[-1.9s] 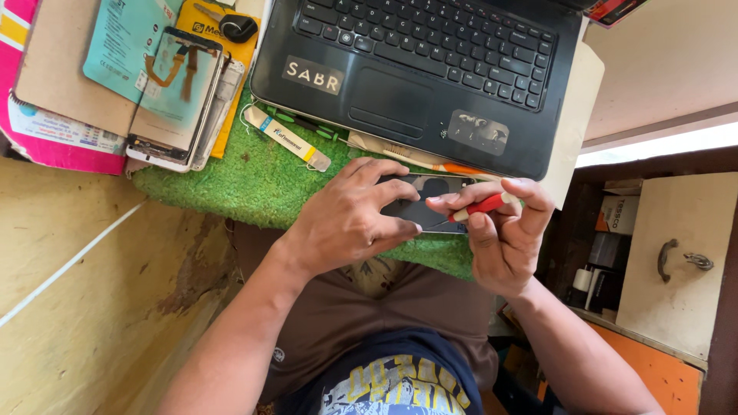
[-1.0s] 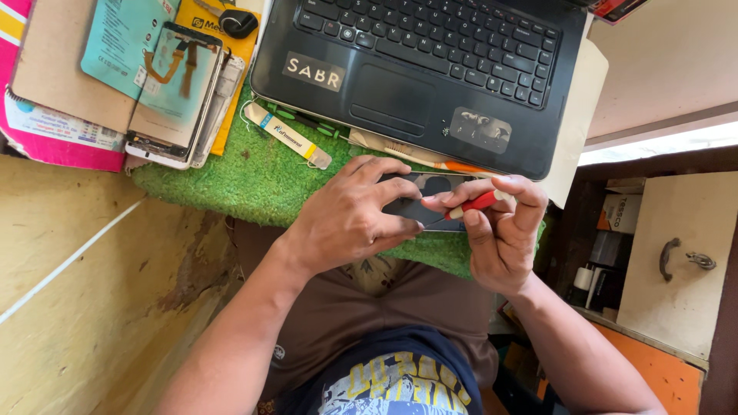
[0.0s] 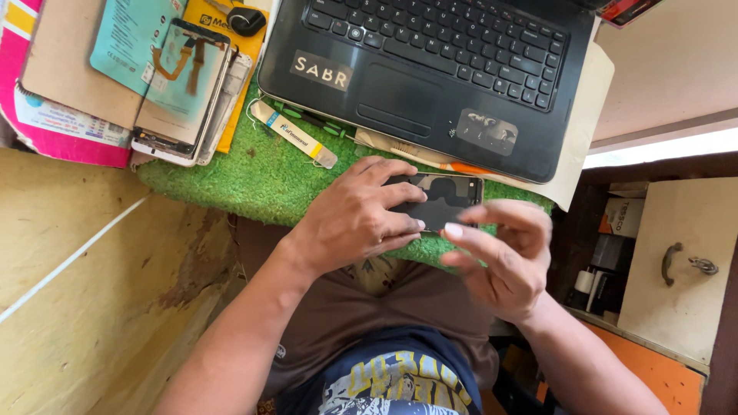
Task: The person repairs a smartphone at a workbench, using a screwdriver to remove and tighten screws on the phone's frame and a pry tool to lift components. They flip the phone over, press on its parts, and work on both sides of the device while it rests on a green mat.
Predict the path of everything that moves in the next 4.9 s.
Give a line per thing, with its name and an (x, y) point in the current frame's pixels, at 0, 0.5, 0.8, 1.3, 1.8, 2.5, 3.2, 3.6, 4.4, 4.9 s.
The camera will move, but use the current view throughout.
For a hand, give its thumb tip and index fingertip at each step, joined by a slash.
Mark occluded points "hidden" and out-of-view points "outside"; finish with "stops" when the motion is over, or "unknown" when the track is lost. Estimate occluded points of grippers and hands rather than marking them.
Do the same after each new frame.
red and white screwdriver: (464, 226) hidden hidden hidden (525, 215) (470, 102) (497, 99) (455, 184) (519, 166) (507, 189)
black opened smartphone: (429, 203) (429, 202) (428, 202) (428, 204) (428, 203) (429, 217) stops
left hand: (414, 239)/(416, 228) (414, 238)/(410, 228) (413, 236)/(415, 225) (414, 236)/(412, 227) (411, 240)/(426, 202) (418, 261)/(431, 201) (417, 256)/(426, 192) (418, 258)/(417, 193) (416, 255)/(427, 197) (415, 253)/(429, 194)
right hand: (454, 245)/(454, 229) (440, 243)/(435, 229) (438, 248)/(429, 236) (442, 229)/(455, 214) (512, 219)/(550, 182) (448, 120)/(468, 106) (481, 109)/(503, 102) (446, 190)/(455, 181) (502, 167)/(484, 164) (512, 188)/(499, 170)

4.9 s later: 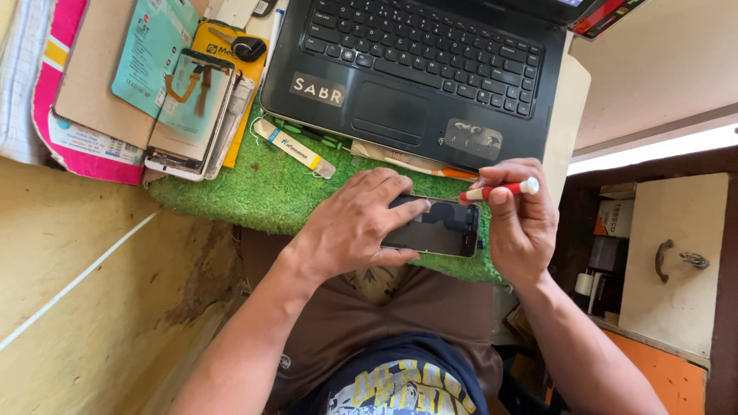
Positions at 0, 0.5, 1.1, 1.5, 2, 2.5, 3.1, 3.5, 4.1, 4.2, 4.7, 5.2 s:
red and white screwdriver: (496, 191) (489, 202) (488, 202) (489, 205) (484, 203) (487, 203) (486, 203) (485, 202) (487, 203) (486, 203) (455, 187) (445, 188)
right hand: (500, 189)/(488, 174) (489, 201)/(482, 191) (485, 200)/(480, 190) (488, 204)/(481, 190) (485, 206)/(478, 190) (488, 204)/(481, 189) (486, 205)/(479, 191) (488, 205)/(479, 189) (490, 207)/(479, 191) (489, 206)/(479, 190) (441, 186)/(464, 153) (443, 194)/(446, 169)

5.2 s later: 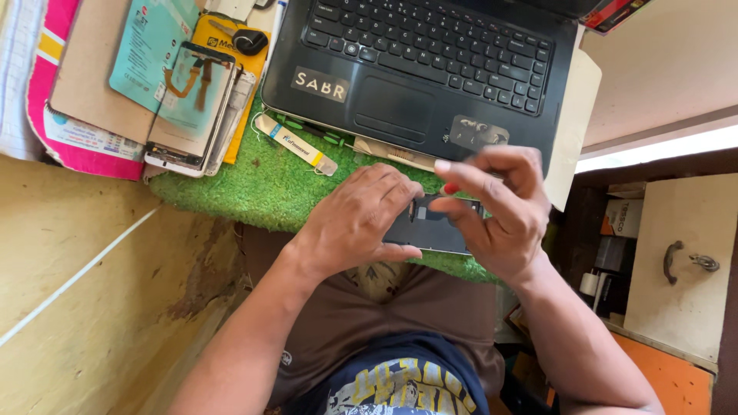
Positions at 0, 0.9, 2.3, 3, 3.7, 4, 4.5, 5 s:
red and white screwdriver: (450, 187) (452, 177) (455, 127) (459, 206) (526, 195) (514, 199) (510, 195) (485, 189)
left hand: (418, 256)/(418, 188) (416, 255)/(416, 191) (422, 254)/(423, 189) (416, 256)/(435, 205) (415, 260)/(446, 200) (417, 259)/(446, 199) (417, 260)/(445, 200) (420, 258)/(436, 189)
right hand: (447, 193)/(451, 168) (448, 182)/(447, 152) (466, 120)/(465, 116) (470, 205)/(457, 191) (524, 198)/(548, 177) (511, 201)/(532, 183) (507, 197)/(525, 181) (466, 193)/(491, 156)

